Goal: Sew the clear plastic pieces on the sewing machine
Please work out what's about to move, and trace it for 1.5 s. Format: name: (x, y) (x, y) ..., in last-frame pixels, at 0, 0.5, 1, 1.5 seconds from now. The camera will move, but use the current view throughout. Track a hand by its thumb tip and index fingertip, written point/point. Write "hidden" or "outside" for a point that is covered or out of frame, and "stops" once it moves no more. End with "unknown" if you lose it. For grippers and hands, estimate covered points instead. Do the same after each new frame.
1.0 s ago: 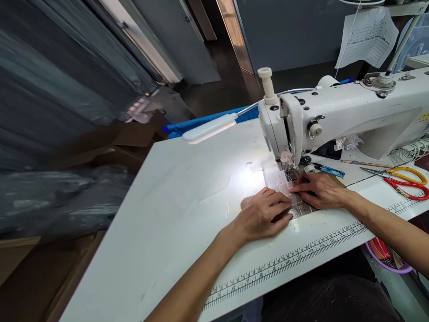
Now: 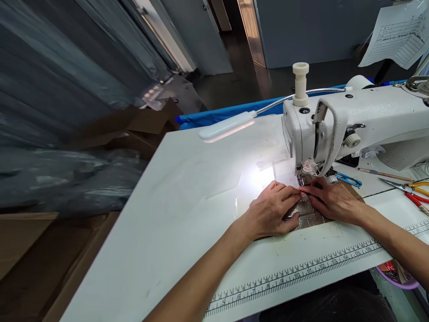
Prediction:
clear plastic piece: (292, 188) (290, 180) (288, 173) (287, 171)
left hand: (297, 211)/(303, 202) (296, 208)/(303, 193) (298, 206)/(300, 188) (299, 202)/(298, 183)
right hand: (310, 196)/(300, 188) (310, 198)/(300, 192) (315, 191)/(307, 187) (314, 183)/(308, 184)

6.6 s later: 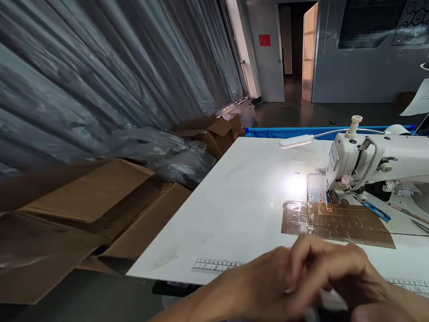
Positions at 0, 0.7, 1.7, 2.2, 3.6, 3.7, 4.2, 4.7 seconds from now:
clear plastic piece: (328, 302) (332, 220) (326, 203) (321, 213) (329, 217) (317, 216) (302, 217) (312, 218)
left hand: (320, 294)/(330, 289) (310, 204)/(317, 199) (310, 186)/(300, 192) (314, 188)/(303, 193) (314, 226)/(320, 209) (309, 208)/(312, 201) (302, 211)/(296, 194) (309, 208)/(300, 191)
right hand: outside/(286, 284) (337, 226)/(335, 217) unknown

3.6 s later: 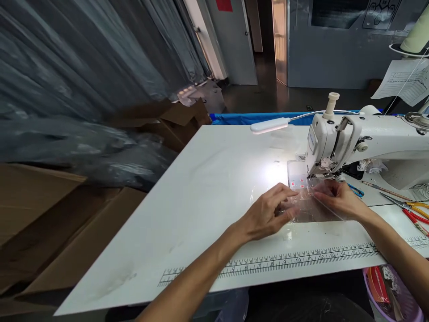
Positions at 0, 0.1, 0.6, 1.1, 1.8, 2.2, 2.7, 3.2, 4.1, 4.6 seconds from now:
clear plastic piece: (310, 202) (298, 203) (283, 205) (293, 205) (295, 201) (296, 201) (296, 199) (295, 200) (297, 201) (303, 196)
left hand: (296, 213)/(301, 195) (289, 196)/(292, 188) (282, 200)/(276, 184) (290, 195)/(280, 180) (292, 196)/(282, 182) (292, 197)/(283, 182) (290, 198)/(284, 184) (290, 197)/(283, 184) (290, 188)/(287, 183) (306, 191)/(306, 186)

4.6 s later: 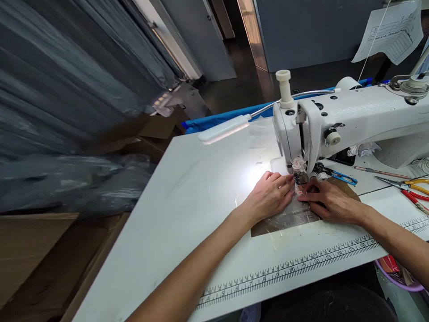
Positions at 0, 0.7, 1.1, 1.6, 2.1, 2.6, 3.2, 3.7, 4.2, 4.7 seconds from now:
clear plastic piece: (291, 197) (288, 196) (288, 196) (288, 196) (289, 195) (289, 195) (288, 194) (287, 190) (283, 187) (283, 183)
left hand: (293, 191)/(294, 185) (292, 192)/(297, 181) (293, 193)/(297, 181) (293, 194)/(297, 182) (293, 194)/(298, 182) (295, 194)/(297, 182) (295, 206)/(297, 196) (294, 194)/(295, 191) (294, 208)/(294, 208) (293, 207)/(294, 201)
right hand: (309, 203)/(296, 203) (308, 201)/(296, 201) (308, 200)/(296, 201) (307, 201)/(296, 202) (309, 201)/(296, 202) (309, 200)/(297, 200) (309, 200)/(296, 197) (307, 198)/(296, 192) stops

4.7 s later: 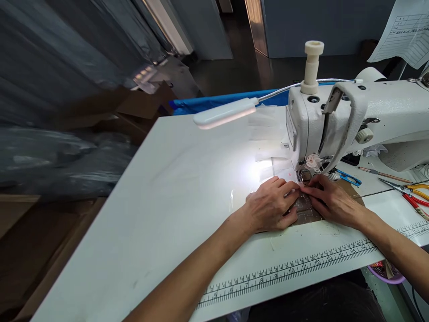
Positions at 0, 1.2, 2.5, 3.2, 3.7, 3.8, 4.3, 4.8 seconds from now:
clear plastic piece: (286, 179) (283, 166) hidden hidden hidden hidden hidden hidden
clear plastic piece: hidden hidden hidden hidden hidden hidden (171, 175) (152, 181)
left hand: (296, 205)/(296, 198) (295, 196)/(294, 183) unknown
right hand: (310, 197)/(297, 190) (317, 172)/(315, 181) (315, 185)/(309, 178) (318, 178)/(314, 181) (317, 178)/(318, 187) (316, 179)/(316, 186) (314, 190)/(305, 187) (312, 191)/(304, 187)

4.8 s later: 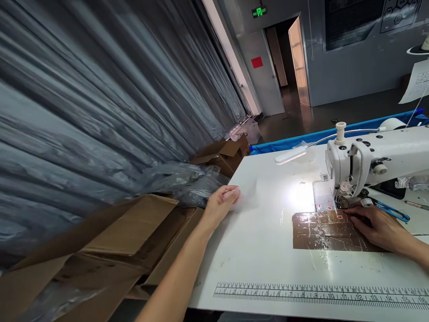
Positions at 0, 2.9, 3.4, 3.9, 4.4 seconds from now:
clear plastic piece: (244, 194) (300, 181) (300, 180) (327, 204) (332, 268)
left hand: (244, 189)/(240, 193) (292, 179)/(289, 173) (288, 175)/(288, 181) (305, 213)/(298, 214) (322, 274)/(310, 266)

